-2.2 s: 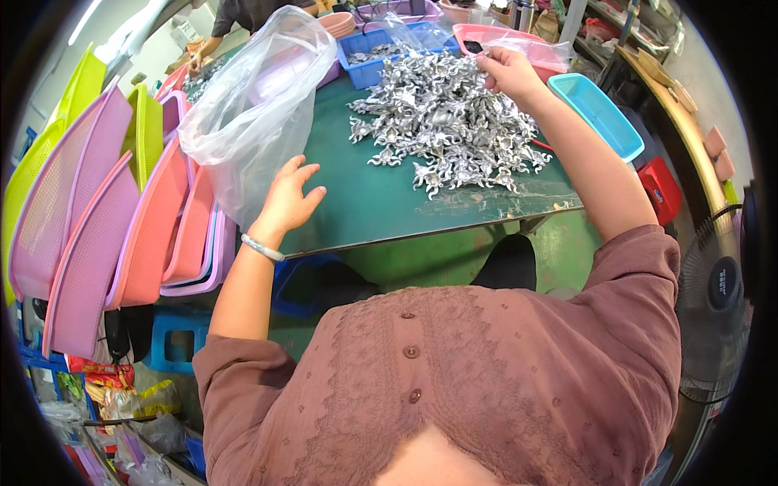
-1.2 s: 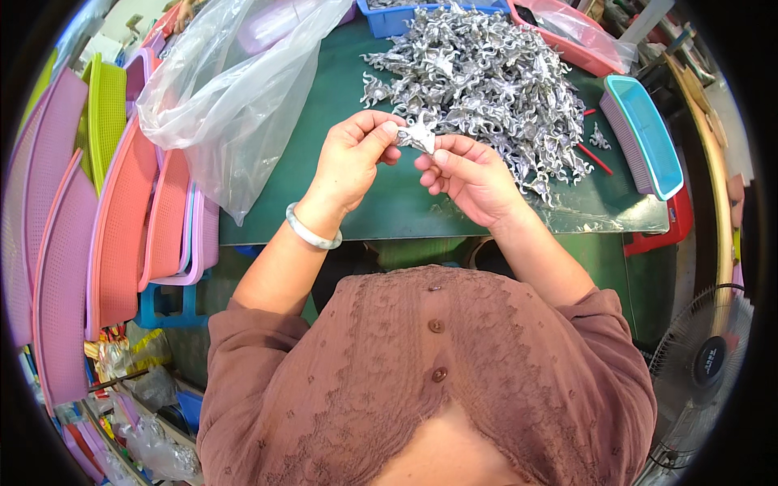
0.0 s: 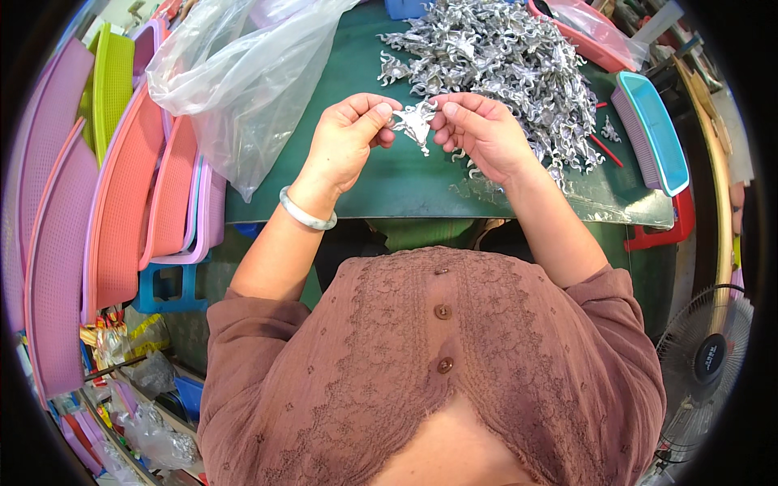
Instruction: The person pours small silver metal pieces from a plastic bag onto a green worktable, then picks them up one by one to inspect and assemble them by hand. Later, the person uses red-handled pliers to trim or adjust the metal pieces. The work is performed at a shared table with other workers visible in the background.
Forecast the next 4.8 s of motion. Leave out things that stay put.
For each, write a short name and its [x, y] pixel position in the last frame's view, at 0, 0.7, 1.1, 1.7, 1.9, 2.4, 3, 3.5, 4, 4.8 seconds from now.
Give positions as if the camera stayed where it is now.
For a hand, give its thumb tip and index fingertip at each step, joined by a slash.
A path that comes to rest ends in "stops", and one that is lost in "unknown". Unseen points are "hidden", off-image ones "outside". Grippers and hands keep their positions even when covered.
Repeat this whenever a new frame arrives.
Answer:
silver bull-skull metal piece: [415, 124] [409, 124] [411, 118] [409, 116] [408, 116] [407, 116] [413, 118] [411, 114] [410, 78] [345, 20]
left hand: [387, 108]/[398, 109] [381, 106]/[389, 105] [367, 103]/[386, 104] stops
right hand: [449, 107]/[433, 104] [441, 106]/[428, 111] [442, 97]/[431, 103] [440, 96]/[428, 104] [439, 96]/[428, 104] [439, 95]/[428, 104] [445, 97]/[433, 104] [445, 95]/[434, 99] [450, 63]/[435, 67] [533, 188]/[526, 176]

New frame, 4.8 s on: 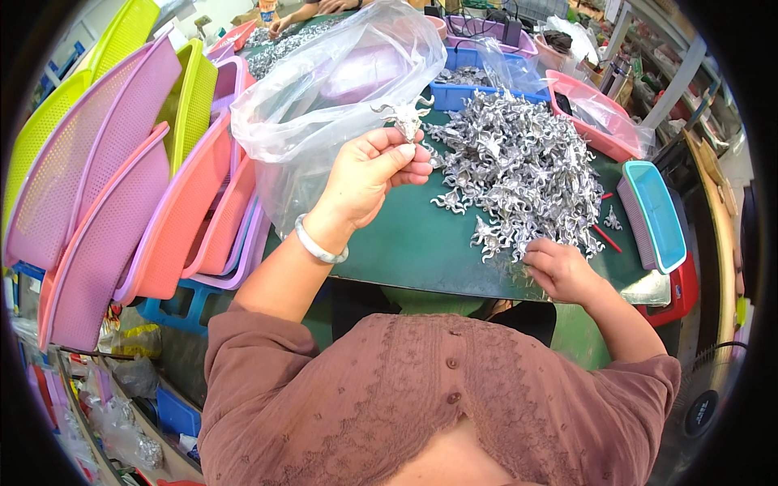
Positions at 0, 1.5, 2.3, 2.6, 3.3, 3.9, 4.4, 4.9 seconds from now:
silver bull-skull metal piece: [406, 118] [444, 177] [467, 201] [468, 202] [465, 203] [416, 237] [415, 244] [415, 250]
left hand: [411, 146]/[420, 137] [433, 196]/[439, 185] [423, 202]/[426, 193] [429, 208]/[424, 169] [431, 212]/[430, 179] [404, 232]/[407, 241] [403, 240]/[404, 237] [398, 234]/[399, 224]
right hand: [536, 272]/[530, 262] [474, 161]/[464, 158] [481, 209]/[467, 209] [483, 204]/[472, 204] [485, 208]/[472, 205] [485, 205]/[486, 194] [496, 152]/[496, 144] [502, 146]/[498, 140]

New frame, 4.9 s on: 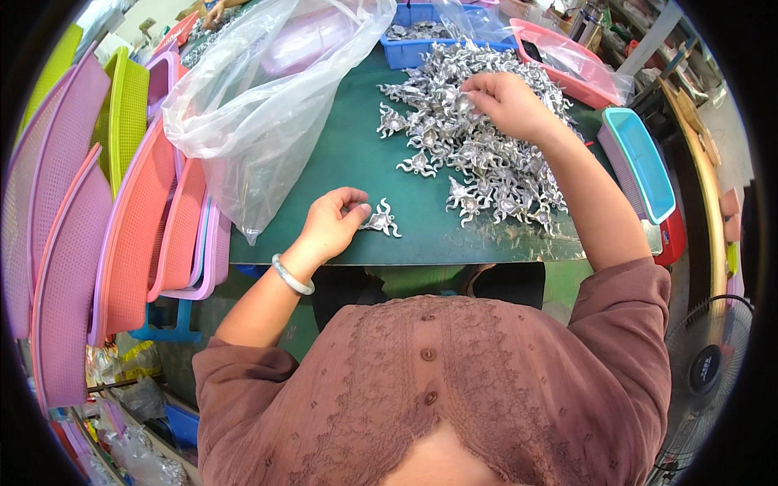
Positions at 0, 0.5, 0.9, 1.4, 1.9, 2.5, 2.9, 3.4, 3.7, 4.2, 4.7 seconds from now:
silver bull-skull metal piece: [382, 221] [382, 221] [382, 221] [382, 221] [382, 221] [382, 221] [396, 206] [407, 193] [384, 224] hidden hidden
silver bull-skull metal piece: [466, 103] [387, 180] [381, 185] [385, 184] [392, 185] [397, 192] [385, 212] [451, 198] [417, 215] [293, 331] [306, 326]
left hand: [366, 209]/[365, 198] [380, 193]/[394, 194] [369, 199]/[384, 198] [375, 210]/[378, 211] [376, 203]/[381, 205] [373, 201]/[384, 192] [361, 222]/[369, 220] [406, 208]/[409, 181] [381, 235]/[378, 213] [285, 347]/[285, 323] [295, 321]/[308, 319]
right hand: [469, 99]/[465, 93] [404, 168]/[388, 164] [406, 186]/[389, 165] [420, 183]/[412, 176] [422, 190]/[419, 190] [417, 208]/[414, 214] [405, 220]/[405, 225] [463, 211]/[464, 215] [431, 232]/[432, 236] [309, 332]/[313, 336] [319, 322]/[322, 325]

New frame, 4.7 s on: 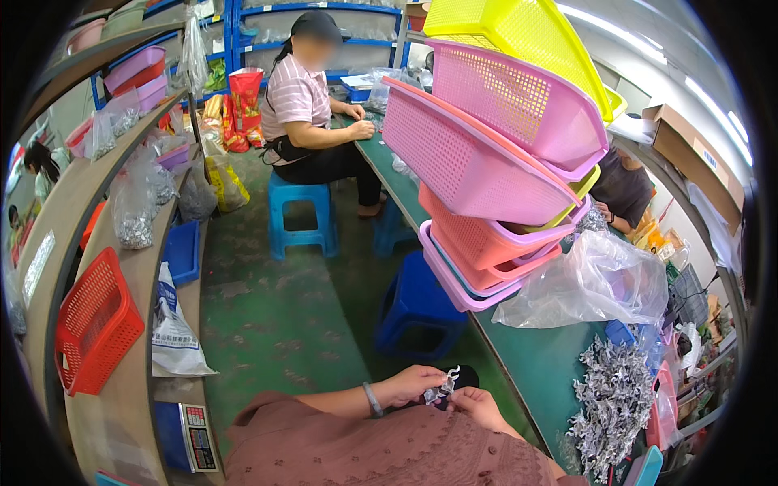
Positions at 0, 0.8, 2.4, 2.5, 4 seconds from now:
silver bull-skull metal piece: [442, 388] [438, 386] [338, 201] [336, 199] [331, 203]
left hand: [445, 378]/[448, 386] [441, 377]/[443, 384] [326, 190]/[334, 190] [318, 188]/[328, 186] [311, 185]/[331, 192]
right hand: [454, 396]/[450, 399] [452, 394]/[445, 398] [457, 386]/[452, 389] [456, 383]/[451, 386] [606, 425]/[612, 411]

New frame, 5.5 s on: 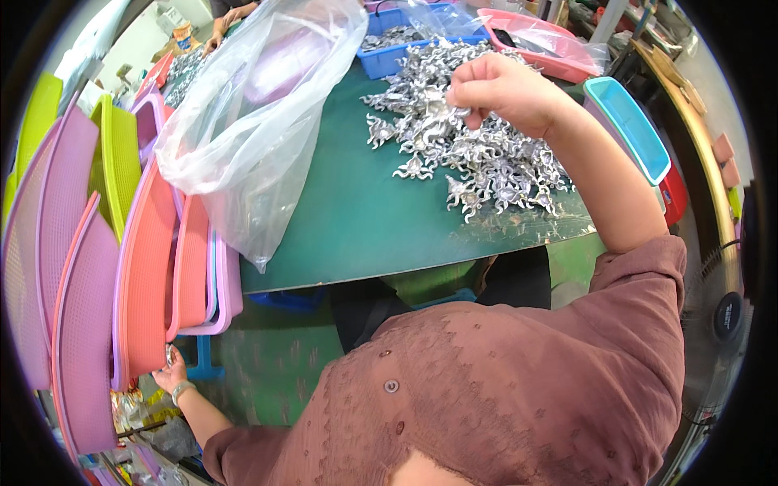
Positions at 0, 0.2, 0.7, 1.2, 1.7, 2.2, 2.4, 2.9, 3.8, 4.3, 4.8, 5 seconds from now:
silver bull-skull metal piece: [169, 356] [170, 351] [172, 353] [171, 354] [171, 352] [174, 356] [174, 358] [189, 356] [198, 360] [202, 362] [188, 364] [183, 366]
silver bull-skull metal piece: [442, 122] [409, 162] [391, 194] [383, 197] [402, 210] stops
silver bull-skull metal piece: hidden hidden hidden hidden hidden hidden hidden hidden hidden [436, 95] [425, 114] [412, 134]
left hand: [148, 364]/[157, 350] [149, 362]/[158, 348] [154, 363]/[162, 349] [153, 362]/[162, 351] [154, 362]/[163, 349] [157, 363]/[166, 352] [156, 364]/[165, 352] [169, 361]/[178, 350] [179, 364]/[188, 355] [183, 368]/[192, 357] [175, 393]/[179, 364] [173, 396]/[176, 366]
right hand: [451, 98]/[459, 106] [420, 140]/[431, 147] [405, 171]/[414, 178] [397, 176]/[406, 182] [411, 199]/[419, 198] [459, 89]/[455, 84] [458, 89]/[452, 83] [453, 91]/[446, 88] [438, 84]/[430, 75] [447, 96]/[436, 89] [444, 115]/[427, 94] [436, 131]/[415, 107]

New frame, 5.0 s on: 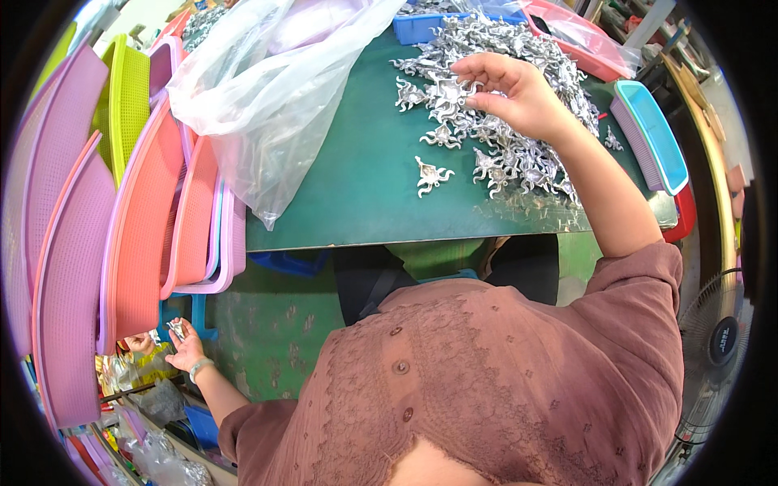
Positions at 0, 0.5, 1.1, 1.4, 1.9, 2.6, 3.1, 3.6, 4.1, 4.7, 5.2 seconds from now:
silver bull-skull metal piece: [176, 328] [177, 337] [263, 330] [386, 218] [457, 186] hidden hidden hidden hidden hidden hidden
silver bull-skull metal piece: [452, 97] [444, 124] [463, 175] [465, 175] hidden hidden hidden hidden hidden hidden hidden
silver bull-skull metal piece: hidden hidden [252, 316] [394, 189] [493, 166] [487, 170] [488, 165] [475, 160] [467, 155] [466, 155] [472, 150]
left hand: [165, 360]/[169, 329] [165, 348]/[168, 329] [238, 319]/[259, 311] [386, 184]/[398, 199] [484, 160]/[470, 184] [456, 178]/[459, 181] [461, 166]/[460, 156] [448, 144]/[455, 153] [437, 141]/[446, 147] [434, 138]/[447, 146] [452, 159]/[455, 136]
right hand: [475, 100]/[456, 72] [465, 127]/[443, 96] [476, 176]/[465, 162] [506, 195]/[499, 179] [514, 178]/[504, 152] [506, 169]/[501, 161] [512, 160]/[506, 153] [507, 149]/[494, 144] [495, 142]/[482, 138] [494, 147]/[483, 139] [500, 159]/[488, 142]

